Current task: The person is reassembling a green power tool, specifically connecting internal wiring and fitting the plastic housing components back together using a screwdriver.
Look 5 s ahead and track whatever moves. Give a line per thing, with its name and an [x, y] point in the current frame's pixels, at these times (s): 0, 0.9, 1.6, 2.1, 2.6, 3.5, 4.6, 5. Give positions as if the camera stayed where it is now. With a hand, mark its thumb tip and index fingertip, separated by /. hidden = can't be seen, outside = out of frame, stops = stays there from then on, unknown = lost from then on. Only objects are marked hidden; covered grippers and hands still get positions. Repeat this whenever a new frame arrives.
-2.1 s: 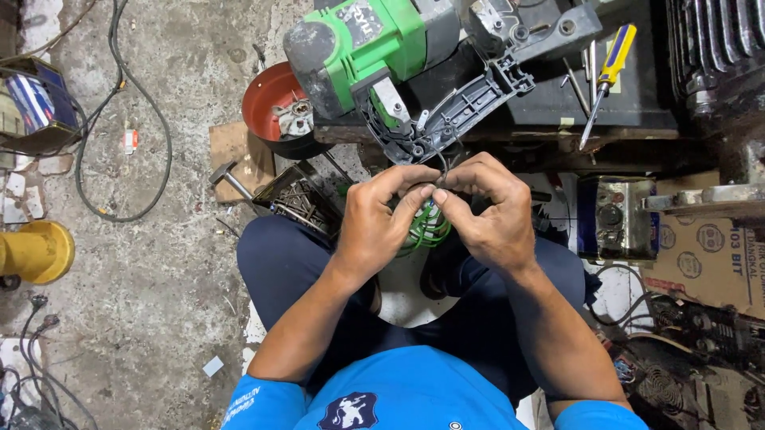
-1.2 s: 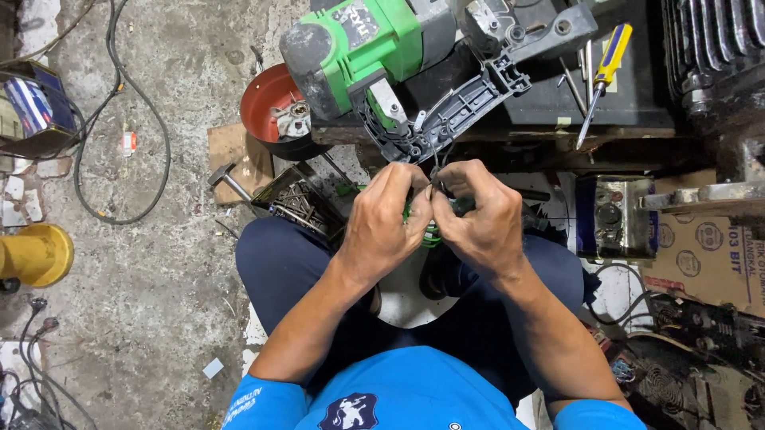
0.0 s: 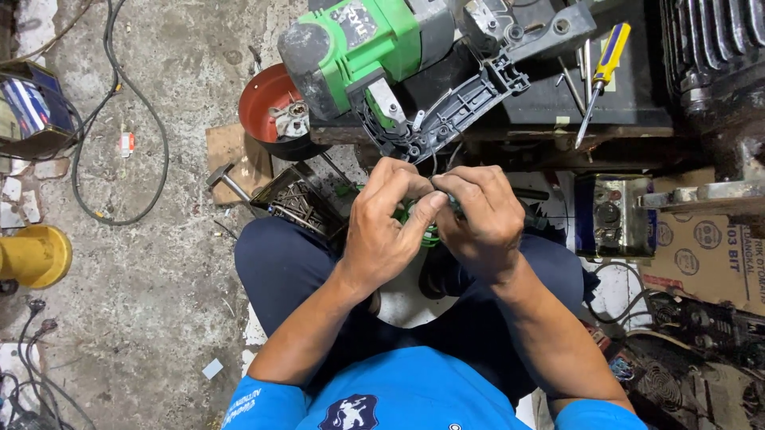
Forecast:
thin black wire: [434, 164] [435, 165] [418, 162] [421, 163] [419, 162] [421, 164] [423, 163] [417, 160]
left hand: [440, 193]/[431, 200] [442, 203]/[426, 180] [422, 181]/[426, 180] [441, 189]/[433, 179] [433, 185]/[430, 177] [428, 190]/[439, 171] [431, 181]/[426, 160] [432, 176]/[427, 164]
right hand: [440, 184]/[433, 179] [438, 184]/[441, 180] [436, 181]/[442, 180] [441, 176]/[441, 179] [445, 175]/[447, 177] [440, 167]/[449, 165] [437, 178]/[435, 156] [420, 205]/[425, 155]

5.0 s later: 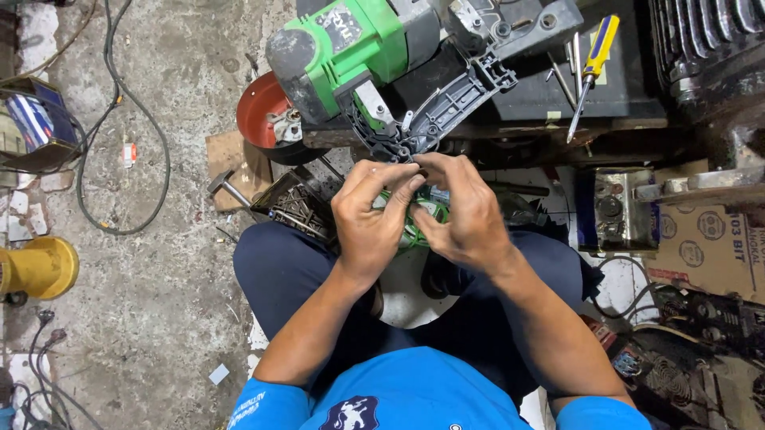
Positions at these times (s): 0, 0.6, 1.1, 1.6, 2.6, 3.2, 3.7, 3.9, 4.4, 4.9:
thin black wire: [438, 146] [450, 146] [451, 148] [447, 153] [455, 147] [454, 146] [454, 145] [451, 146] [442, 148] [449, 150]
thin black wire: [409, 160] [425, 160] [421, 161] [418, 159] [423, 160] [424, 164] [420, 162] [419, 163] [407, 164] [426, 163]
strip of black electrical tape: hidden hidden [457, 205] [464, 203] [471, 189] [445, 184] [438, 178] [436, 179] hidden hidden
left hand: [424, 176]/[418, 164] [426, 189]/[416, 177] [433, 187]/[438, 178] [445, 187]/[439, 189] [424, 182]/[437, 170] [426, 185]/[438, 162] [426, 182]/[429, 157] [428, 184]/[432, 161] [414, 177]/[414, 166] [427, 187]/[423, 178]
right hand: [414, 205]/[416, 156] [432, 180]/[424, 173] [449, 181]/[440, 181] [462, 176]/[449, 178] [461, 166]/[456, 158] [448, 173]/[440, 163] [444, 167]/[432, 159] [437, 173]/[433, 163] [416, 202]/[416, 167] [431, 180]/[431, 182]

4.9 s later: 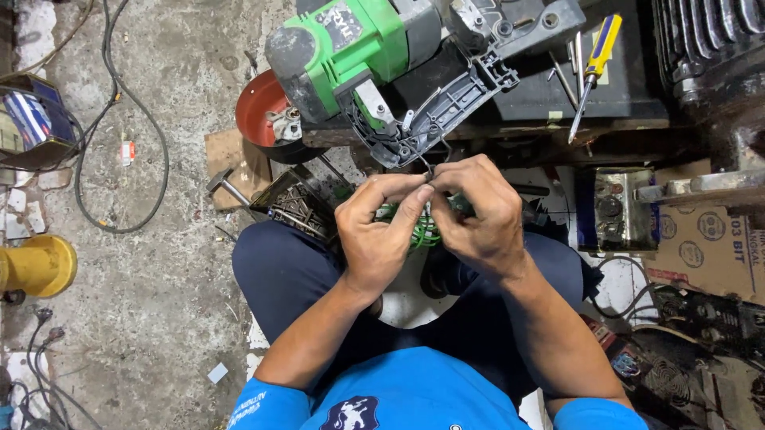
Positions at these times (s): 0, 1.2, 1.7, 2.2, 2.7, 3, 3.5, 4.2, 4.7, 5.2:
thin black wire: [426, 162] [425, 162] [404, 165] [406, 170] [407, 162] [411, 162] stops
strip of black electrical tape: hidden hidden hidden [459, 200] [470, 193] [477, 191] [512, 183] [544, 189] hidden hidden
left hand: [427, 186]/[422, 177] [432, 182]/[436, 173] [417, 177]/[425, 185] [447, 203]/[426, 187] [433, 187]/[421, 179] [426, 183]/[422, 171] [408, 183]/[411, 171] [413, 176]/[414, 167] [416, 176]/[417, 165] [417, 188]/[419, 178]
right hand: [431, 179]/[430, 181] [445, 182]/[441, 181] [455, 181]/[437, 183] [446, 180]/[449, 181] [449, 174]/[453, 173] [461, 166]/[463, 167] [494, 153]/[489, 148] [515, 193]/[486, 210] [445, 281]/[406, 257] [428, 194]/[422, 191]

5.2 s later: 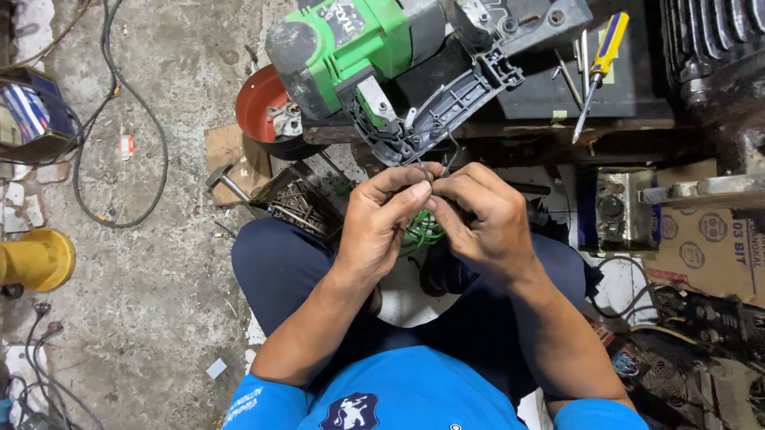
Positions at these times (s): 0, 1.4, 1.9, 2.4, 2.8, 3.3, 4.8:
left hand: [422, 186]/[424, 176] [425, 190]/[431, 186] [424, 191]/[430, 191] [424, 195]/[435, 166] [428, 199]/[436, 161] [432, 197]/[432, 186] [434, 196]/[441, 195]
right hand: [433, 193]/[427, 190] [443, 190]/[433, 184] [443, 193]/[442, 194] [443, 197]/[441, 190] [443, 193]/[434, 186] [440, 195]/[436, 185] [459, 160]/[448, 164]

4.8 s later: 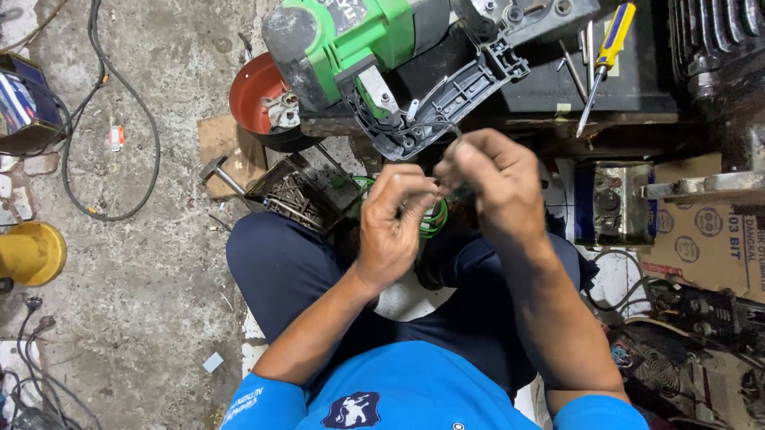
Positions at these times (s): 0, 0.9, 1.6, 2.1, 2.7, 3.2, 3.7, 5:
left hand: [431, 188]/[438, 187] [436, 202]/[425, 202] [433, 210]/[426, 185] [422, 197]/[407, 180] [442, 132]/[453, 118] [440, 136]/[448, 129] [434, 127]/[442, 124] [415, 189]/[412, 171]
right hand: [456, 150]/[445, 154] [469, 146]/[468, 134] [476, 141]/[484, 133] [476, 145]/[482, 133] [461, 159]/[469, 133] [464, 146]/[466, 147] [508, 131]/[479, 158] [495, 139]/[484, 125]

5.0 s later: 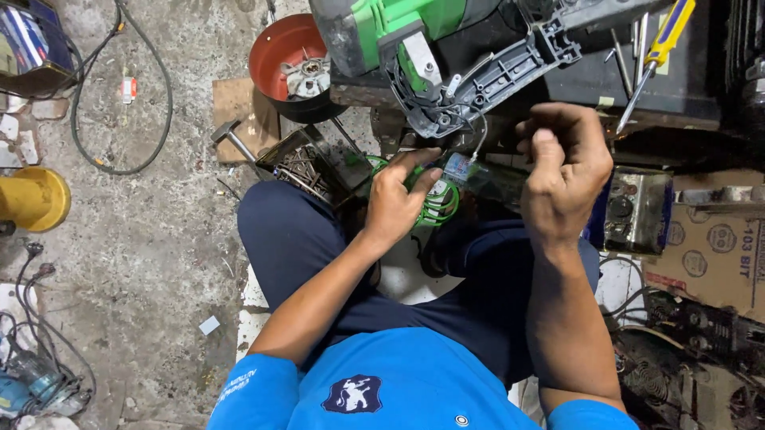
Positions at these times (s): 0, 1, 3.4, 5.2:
thin black wire: [484, 129] [486, 123] [495, 164] [495, 164]
left hand: [439, 172]/[439, 153] [412, 151]/[410, 130] outside unknown
right hand: [540, 125]/[530, 108] [481, 139]/[483, 129] outside outside

